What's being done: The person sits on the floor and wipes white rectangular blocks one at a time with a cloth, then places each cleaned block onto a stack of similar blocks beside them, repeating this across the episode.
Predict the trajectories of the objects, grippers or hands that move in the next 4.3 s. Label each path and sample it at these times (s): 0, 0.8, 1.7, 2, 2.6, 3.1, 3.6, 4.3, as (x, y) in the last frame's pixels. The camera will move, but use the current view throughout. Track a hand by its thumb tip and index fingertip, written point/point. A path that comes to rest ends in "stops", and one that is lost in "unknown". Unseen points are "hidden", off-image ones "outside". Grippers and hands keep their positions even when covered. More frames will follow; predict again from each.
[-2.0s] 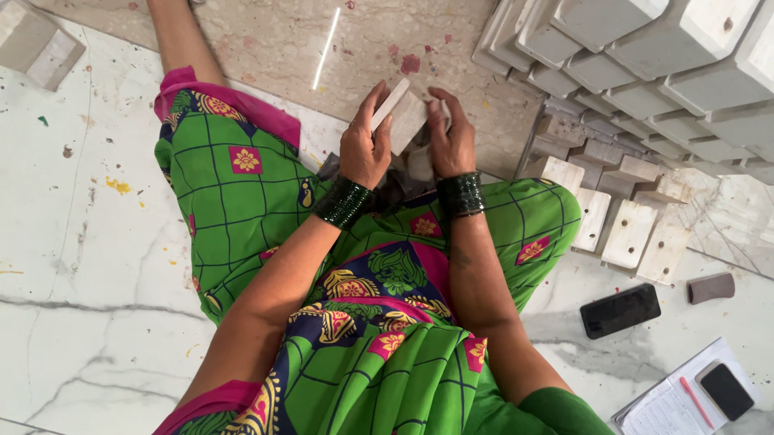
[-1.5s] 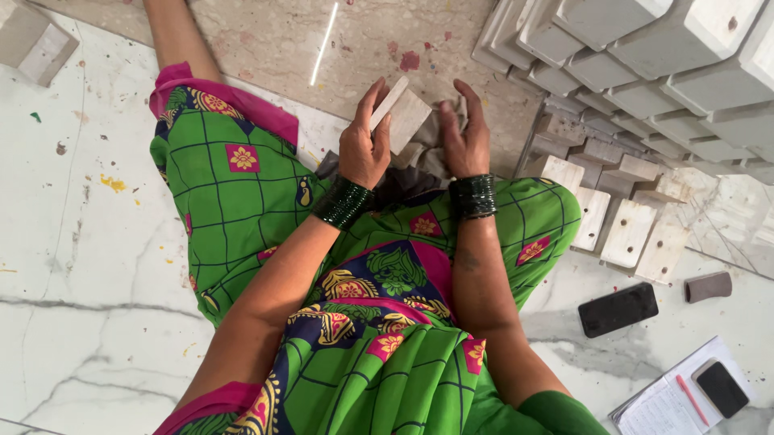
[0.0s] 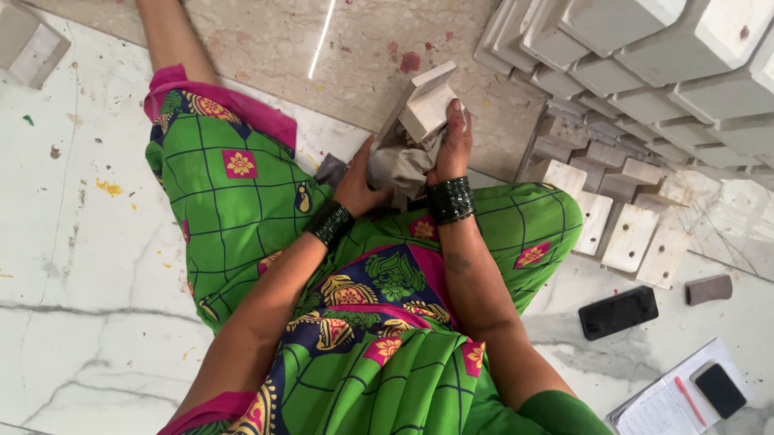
white block with two holes (first): (414, 118) (431, 93) (410, 98) (410, 98) (417, 87) (449, 37) outside outside
beige wiping cloth: (405, 163) (418, 135) (396, 134) (368, 194) (388, 215) (395, 212) (393, 221) (388, 202)
left hand: (393, 189)/(370, 133) (404, 170)/(372, 108) (390, 194)/(357, 151) (371, 198)/(373, 180) (389, 214)/(393, 205) (391, 221)/(398, 212) (389, 228)/(395, 222) (386, 208)/(392, 204)
right hand: (462, 105)/(450, 94) (457, 91)/(469, 64) (402, 119)/(411, 86) (347, 164)/(348, 125) (399, 150)/(382, 110) (421, 96)/(413, 51) (451, 47)/(452, 17) (429, 79)/(425, 37)

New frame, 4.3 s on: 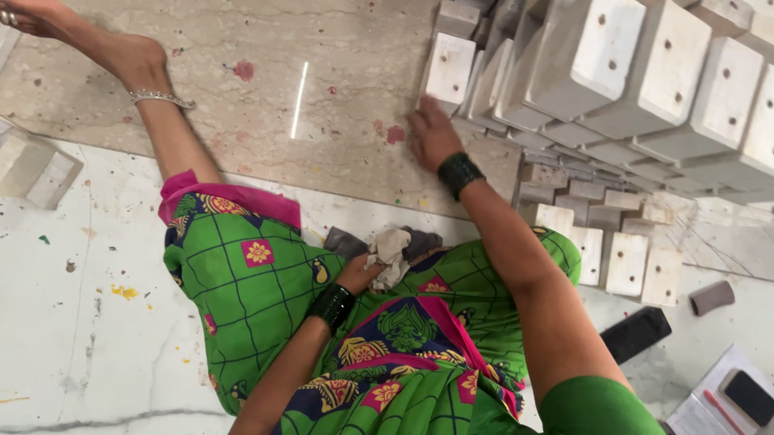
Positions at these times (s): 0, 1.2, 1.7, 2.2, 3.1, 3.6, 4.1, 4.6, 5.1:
white block with two holes (second): (590, 54) hidden (536, 59) (390, 126) (401, 158) (401, 158) (382, 181) stops
beige wiping cloth: (389, 255) (375, 238) (382, 234) (382, 239) (383, 199) (412, 151) (412, 138) (395, 177) (390, 152)
left hand: (389, 262)/(394, 256) (377, 241)/(381, 232) (385, 238)/(388, 227) (383, 238)/(385, 228) (373, 243)/(369, 221) (395, 240)/(357, 204) (397, 226)/(351, 193) (393, 230)/(352, 191) (391, 232)/(351, 195)

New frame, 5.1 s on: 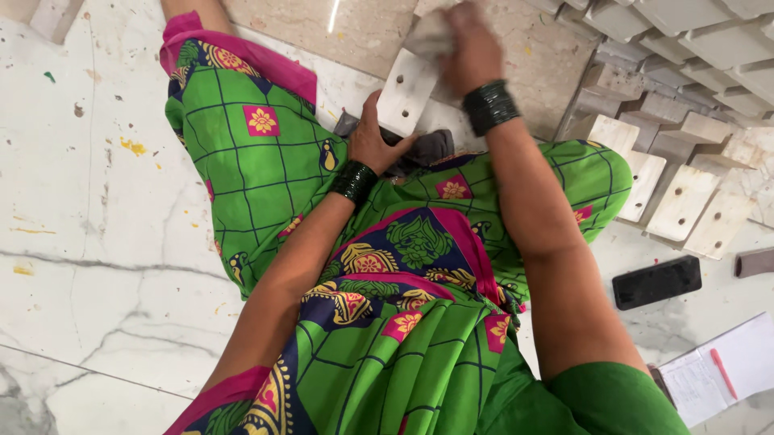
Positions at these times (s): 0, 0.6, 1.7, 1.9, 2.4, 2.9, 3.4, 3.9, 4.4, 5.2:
white block with two holes (second): (417, 70) (420, 67) (401, 67) (413, 70) (393, 29) (334, 109) (338, 123) (357, 124) (380, 150) (359, 124)
beige wiping cloth: (432, 36) (468, 28) (431, 39) (444, 52) (430, 37) (357, 90) (357, 103) (416, 76) (379, 121) (480, 57)
left hand: (416, 135)/(379, 85) (423, 130)/(383, 98) (395, 122)/(380, 95) (401, 141)/(376, 95) (375, 132)/(347, 100) (322, 170)/(313, 133) (315, 194)/(331, 156) (344, 190)/(343, 158) (374, 209)/(361, 160) (347, 176)/(345, 154)
right hand: (438, 54)/(440, 6) (469, 31)/outside (422, 48)/(443, 29) (417, 47)/(444, 40) (419, 58)/(423, 9) (358, 139)/(336, 95) (376, 154)/(337, 114) (419, 73)/(406, 48) (397, 135)/(370, 115) (393, 136)/(365, 70)

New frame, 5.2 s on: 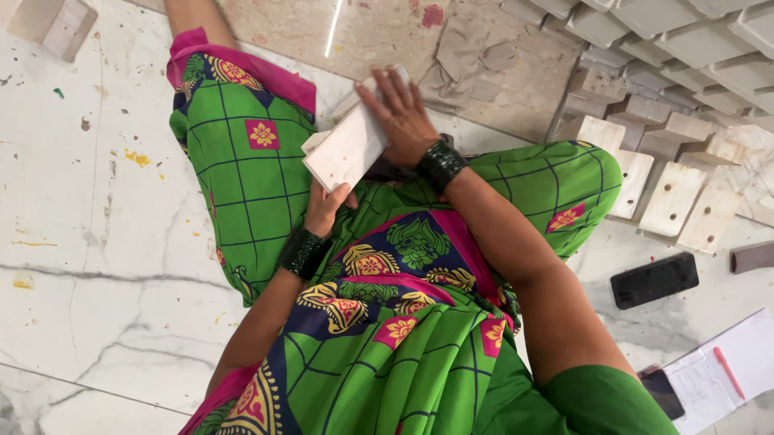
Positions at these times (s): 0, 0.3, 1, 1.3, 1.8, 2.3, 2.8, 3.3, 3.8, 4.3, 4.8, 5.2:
white block with two holes (second): (357, 135) (357, 128) (377, 73) (383, 77) (362, 59) (361, 58) (401, 15) (403, 25) (400, 75) (400, 75) (396, 71) (405, 71)
beige wiping cloth: (466, 66) (466, 66) (466, 66) (466, 66) (466, 66) (466, 66) (466, 66) (466, 66) (466, 66) (431, 68) (371, 109) (399, 44)
left hand: (346, 186)/(344, 165) (337, 189)/(336, 150) (364, 171)/(362, 150) (367, 173)/(357, 145) (378, 172)/(366, 136) (379, 173)/(381, 148) (382, 174)/(387, 151) (390, 174)/(395, 159) (384, 176)/(384, 150) (388, 180)/(388, 148) (404, 131)/(360, 89) (414, 126)/(370, 73)
right hand: (390, 146)/(362, 83) (368, 142)/(362, 85) (385, 76)/(389, 61) (389, 67)/(386, 61) (384, 72)/(397, 36) (358, 134)/(344, 70) (389, 74)/(418, 24) (367, 50)/outside (410, 78)/(414, 28) (437, 81)/(429, 57) (386, 138)/(375, 109) (407, 87)/(383, 51)

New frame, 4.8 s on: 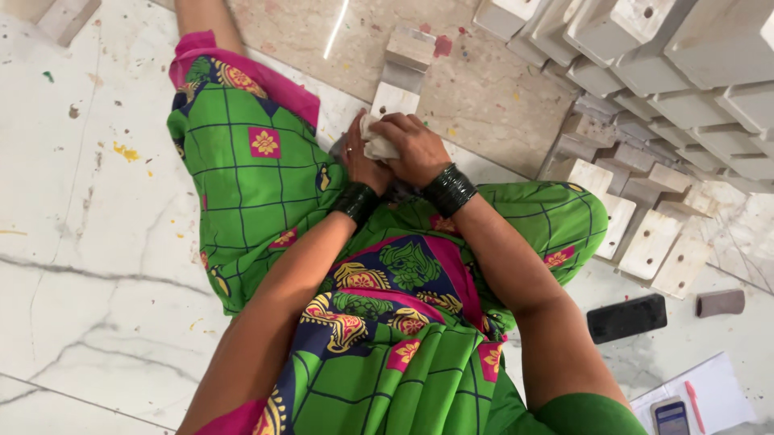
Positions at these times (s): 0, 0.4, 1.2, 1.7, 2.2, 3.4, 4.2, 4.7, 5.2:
white block with two holes (second): (398, 91) (407, 92) (405, 91) (410, 111) (410, 110) (411, 119) (409, 110) (406, 111) (397, 101)
beige wiping cloth: (380, 138) (408, 82) (415, 82) (438, 57) (440, 69) hidden (449, 74) (451, 75) (453, 83)
left hand: (400, 149)/(361, 104) (411, 145)/(373, 90) (410, 149)/(373, 93) (393, 163)/(373, 105) (395, 162)/(374, 104) (393, 164)/(375, 109) (397, 163)/(365, 119) (396, 160)/(366, 117) (387, 148)/(358, 109)
right hand: (383, 155)/(374, 126) (407, 107)/(388, 71) (415, 96)/(404, 65) (440, 81)/(423, 42) (437, 89)/(428, 56) (409, 83)/(409, 103) (466, 58)/(474, 58) (457, 64)/(459, 63) (452, 69)/(462, 65)

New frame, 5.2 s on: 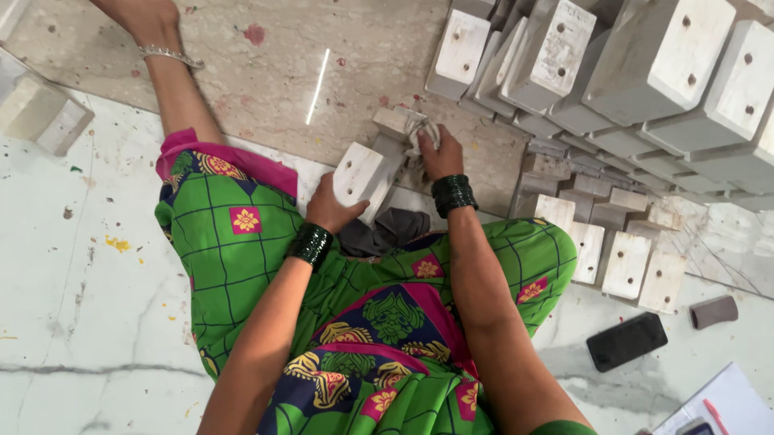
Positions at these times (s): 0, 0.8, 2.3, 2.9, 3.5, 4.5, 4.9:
white block with two holes (second): (373, 161) (365, 158) (381, 148) (356, 175) (362, 175) (372, 183) (370, 183)
beige wiping cloth: (421, 139) (436, 143) (372, 118) (349, 156) (420, 128) (405, 130) (392, 133)
left hand: (369, 204)/(337, 172) (360, 190)/(335, 174) (361, 231)/(324, 194) (316, 214)/(311, 197) (333, 213)/(324, 193) (359, 232)/(333, 188) (354, 230)/(327, 187)
right hand: (417, 127)/(427, 122) (365, 165)/(394, 128) (380, 157)/(369, 129) (360, 214)/(333, 192) (425, 153)/(416, 116) (411, 153)/(399, 124) (403, 154)/(385, 137)

